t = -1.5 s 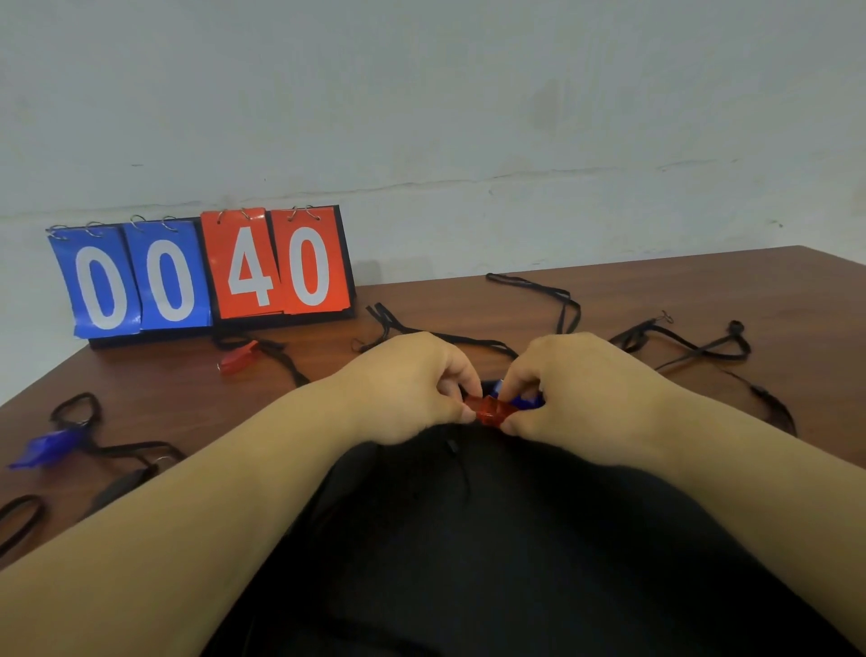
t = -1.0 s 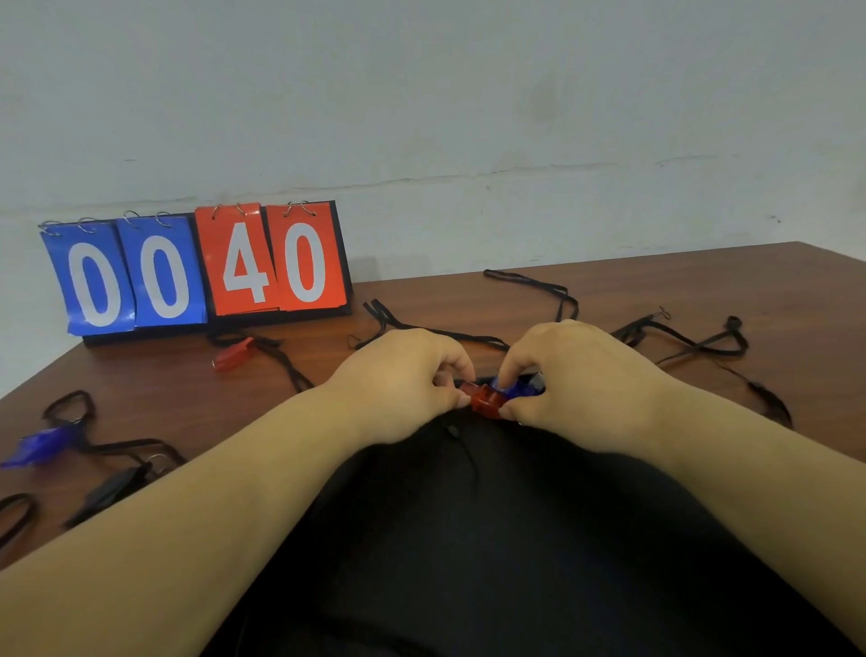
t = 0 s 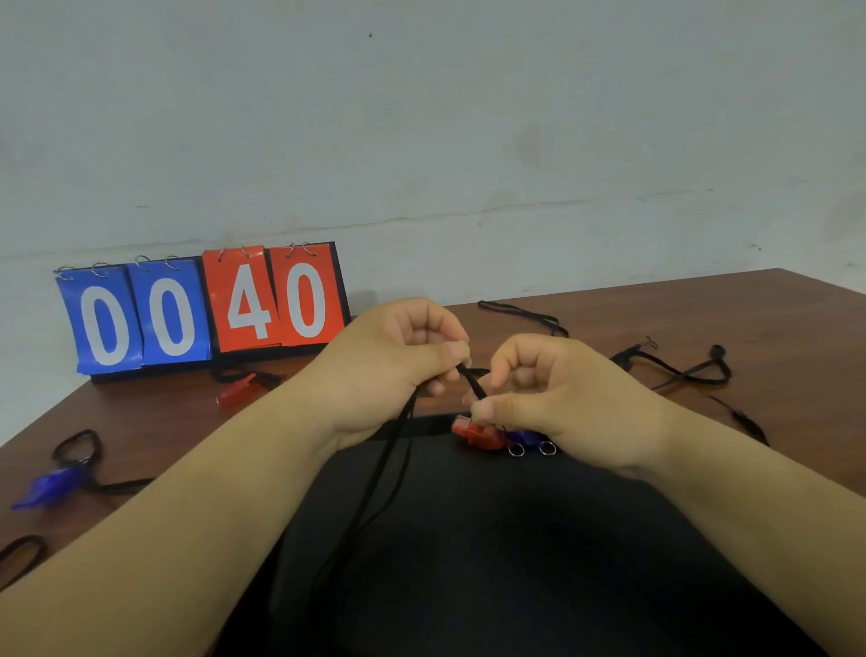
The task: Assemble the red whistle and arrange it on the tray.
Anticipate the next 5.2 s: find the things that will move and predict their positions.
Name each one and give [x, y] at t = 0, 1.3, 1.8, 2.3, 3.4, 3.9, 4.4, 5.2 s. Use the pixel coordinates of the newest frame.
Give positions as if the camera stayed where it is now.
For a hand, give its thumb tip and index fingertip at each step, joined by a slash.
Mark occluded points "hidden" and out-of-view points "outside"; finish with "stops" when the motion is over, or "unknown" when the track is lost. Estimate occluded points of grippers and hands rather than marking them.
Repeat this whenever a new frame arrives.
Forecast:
black lanyard with thin loop: [399, 423] [449, 359] [486, 331] [477, 338] [474, 351] [469, 386] [483, 552] outside
left hand: [458, 353]/[465, 347] [461, 271]/[448, 246] [419, 301]/[425, 283] [399, 317]/[420, 297] [384, 345]/[395, 337] [384, 388]/[386, 390] [372, 581]/[378, 585] outside
right hand: [476, 410]/[490, 392] [473, 403]/[454, 399] [524, 352]/[532, 367] [532, 352]/[542, 366] [549, 354]/[550, 358] [557, 382]/[559, 381] [605, 554]/[605, 556] outside

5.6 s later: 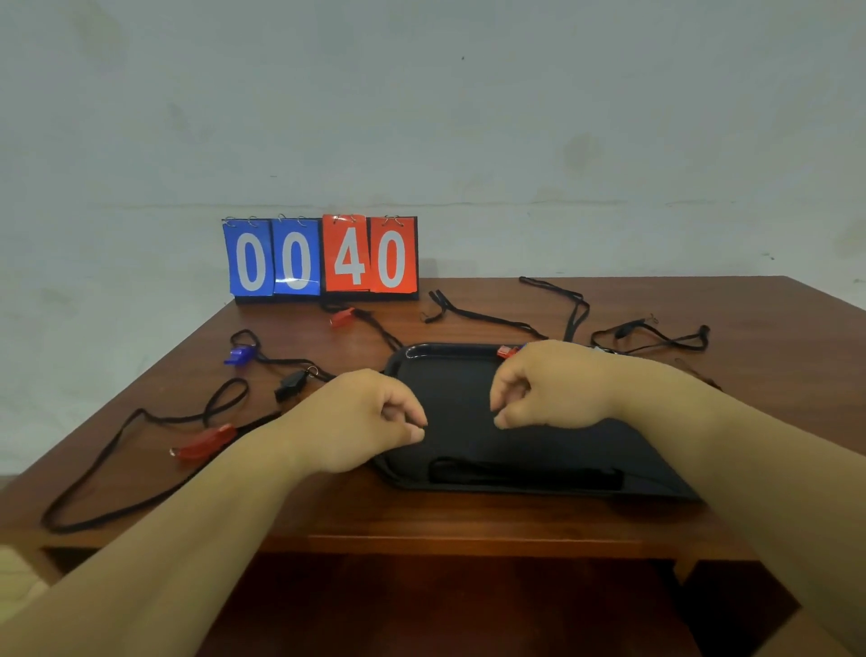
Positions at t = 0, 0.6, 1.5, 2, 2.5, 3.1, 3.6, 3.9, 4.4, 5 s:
red whistle: [206, 443] [206, 443] [216, 371] [422, 306] [465, 323] [467, 330] [472, 365] [478, 357] [473, 349] [474, 345]
black whistle: [291, 386] [291, 386] [294, 342] [476, 305] [511, 323] [497, 332] [495, 375] [498, 368] [494, 359] [496, 351]
left hand: [420, 427]/[427, 424] [215, 408]/[215, 380] [228, 383]/[228, 363] [434, 320]/[428, 303] [476, 331]/[488, 313] [490, 341]/[497, 322] [488, 381]/[493, 369] [492, 374]/[492, 364] [485, 364]/[487, 356] [487, 354]/[490, 342]
right hand: [494, 417]/[490, 413] [306, 384]/[293, 364] [301, 351]/[288, 338] [479, 314]/[471, 305] [517, 332]/[514, 319] [506, 340]/[502, 331] [498, 384]/[500, 380] [500, 375]/[505, 375] [492, 364]/[495, 359] [500, 360]/[495, 345]

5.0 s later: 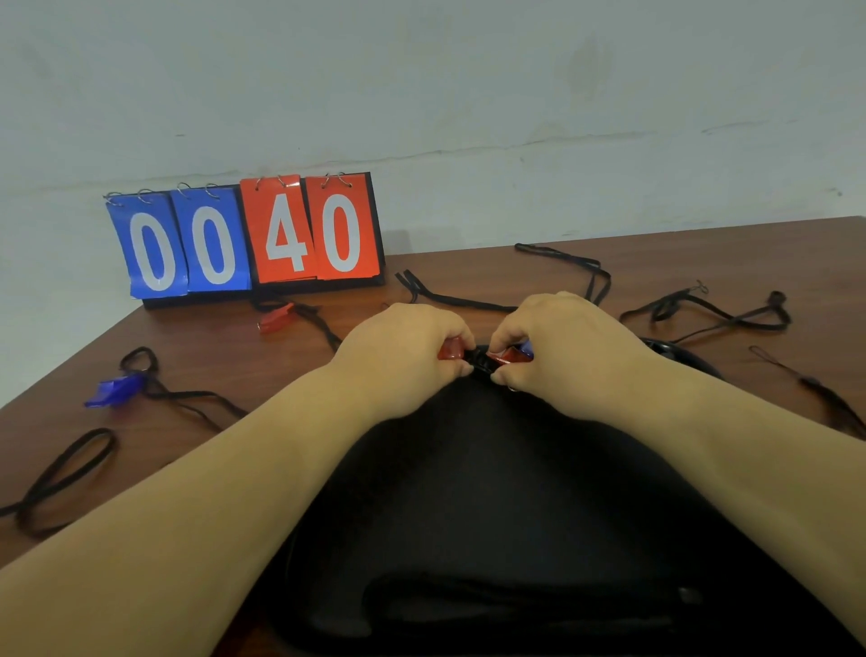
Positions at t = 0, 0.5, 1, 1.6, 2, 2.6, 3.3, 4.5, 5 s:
red whistle: [451, 350] [452, 345] [464, 322] [459, 307] [463, 292] [473, 313] [463, 326] [454, 388] [449, 367]
left hand: [471, 363]/[475, 342] [480, 365]/[476, 333] [452, 331]/[482, 270] [468, 325]/[462, 288] [463, 310]/[454, 270] [467, 296]/[465, 276] [459, 295]/[469, 305] [449, 387]/[462, 369] [444, 366]/[456, 348]
right hand: [489, 370]/[482, 348] [490, 368]/[483, 347] [482, 332]/[479, 313] [496, 310]/[489, 293] [500, 303]/[496, 294] [492, 329]/[491, 291] [487, 336]/[481, 307] [459, 396]/[451, 378] [459, 373]/[459, 343]

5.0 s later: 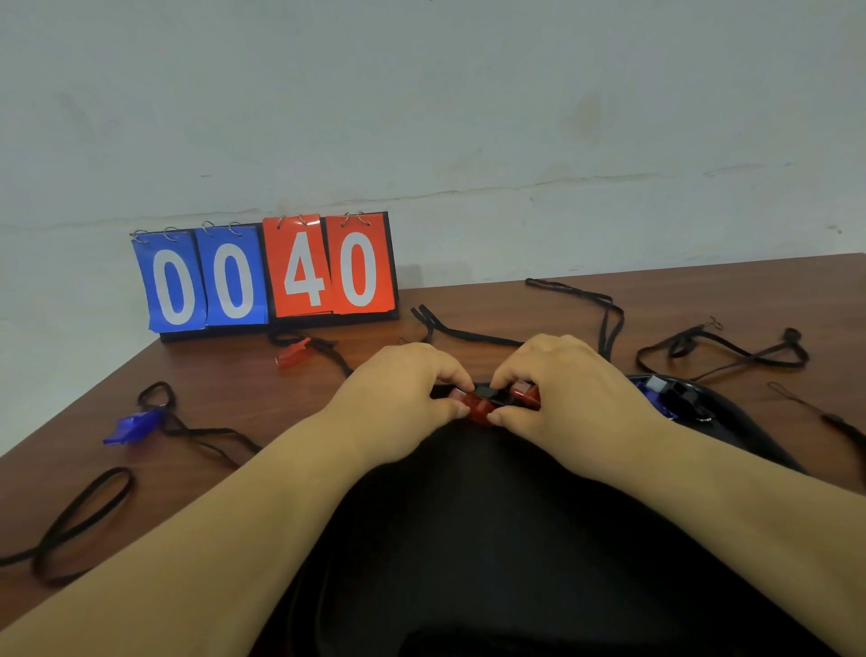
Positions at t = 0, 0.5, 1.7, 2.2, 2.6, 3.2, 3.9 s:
red whistle: [294, 352] [294, 352] [294, 352] [294, 352] [287, 362] [270, 356] [520, 329]
blue whistle: [134, 428] [134, 428] [134, 428] [134, 428] [147, 415] [106, 388] [423, 320]
left hand: [466, 403]/[477, 385] [473, 402]/[475, 390] [270, 400]/[259, 355] [157, 418]/[137, 364] [145, 426]/[149, 384] [95, 390]/[115, 365] [417, 329]/[426, 318]
right hand: [483, 411]/[481, 380] [484, 409]/[481, 381] [345, 414]/[351, 357] [277, 368]/[267, 328] [295, 361]/[272, 353] [262, 366]/[245, 339] [508, 329]/[492, 295]

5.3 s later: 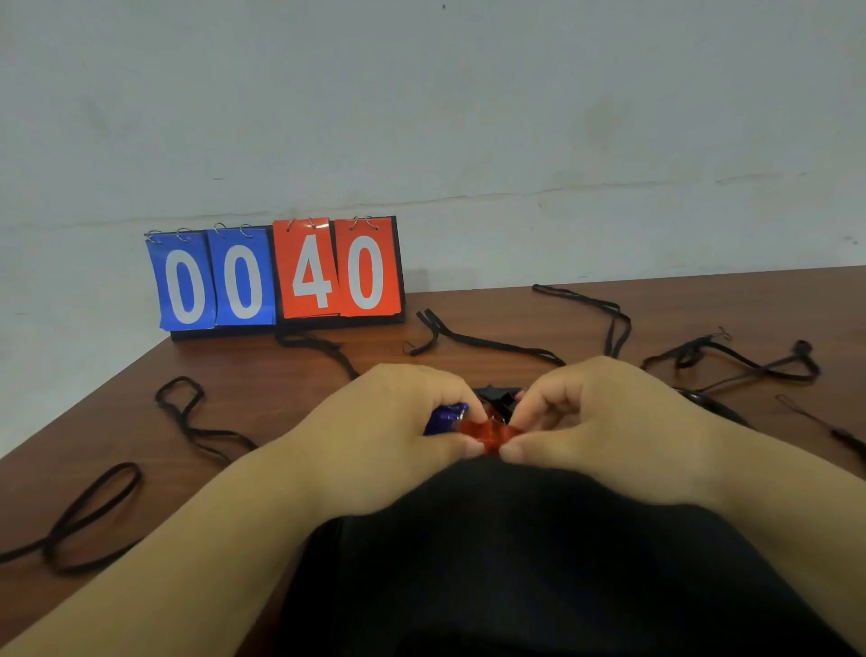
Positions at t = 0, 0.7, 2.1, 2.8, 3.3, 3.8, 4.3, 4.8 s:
red whistle: [487, 433] [452, 448] [443, 405] stops
blue whistle: [445, 419] [419, 421] [413, 387] [456, 383] [473, 394] [471, 425] [443, 459] [412, 431]
left hand: [487, 446]/[497, 428] [447, 455]/[444, 436] [436, 402]/[435, 381] [472, 396]/[479, 314] [478, 421]/[478, 379] [462, 443]/[467, 409] [439, 467]/[444, 440] [405, 429]/[420, 408]
right hand: [496, 452]/[507, 444] [463, 463]/[456, 444] [450, 415]/[453, 399] [498, 386]/[492, 361] [497, 403]/[495, 385] [489, 431]/[492, 421] [451, 464]/[446, 431] [423, 438]/[430, 428]

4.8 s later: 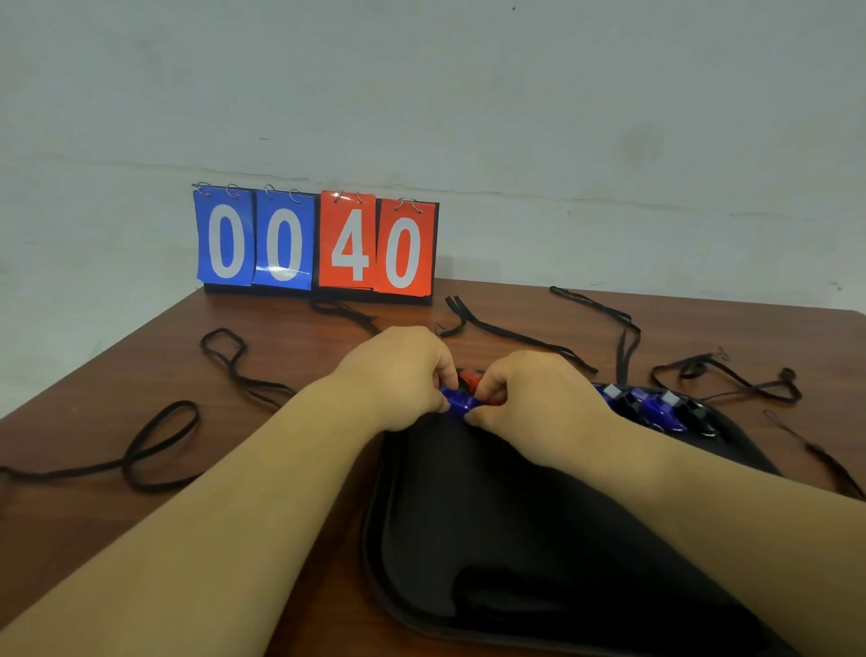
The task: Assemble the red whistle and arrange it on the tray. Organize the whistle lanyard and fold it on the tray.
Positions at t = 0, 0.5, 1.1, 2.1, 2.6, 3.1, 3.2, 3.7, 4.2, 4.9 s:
blue whistle: [460, 402] [456, 387] [454, 383] [456, 390] [456, 390] [456, 390] [456, 390] [456, 390] [456, 390] hidden
black lanyard with metal clip: [254, 386] [254, 386] [254, 386] [254, 386] [254, 386] [323, 421] [323, 402] [428, 230] [659, 280] [625, 331]
left hand: [446, 401]/[459, 384] [442, 380]/[452, 362] [445, 380]/[455, 361] [361, 327]/[356, 296] [266, 428]/[269, 373] [314, 410]/[307, 414] [313, 398]/[311, 406] [401, 227]/[404, 229] [673, 232]/[684, 227] [599, 308]/[608, 279]
right hand: [464, 410]/[467, 403] [461, 395]/[467, 380] [454, 394]/[461, 380] [452, 373]/[447, 345] [324, 422]/[320, 379] [343, 421]/[353, 431] [340, 401]/[349, 410] [473, 244]/[469, 249] [668, 327]/[679, 356] [610, 400]/[625, 410]

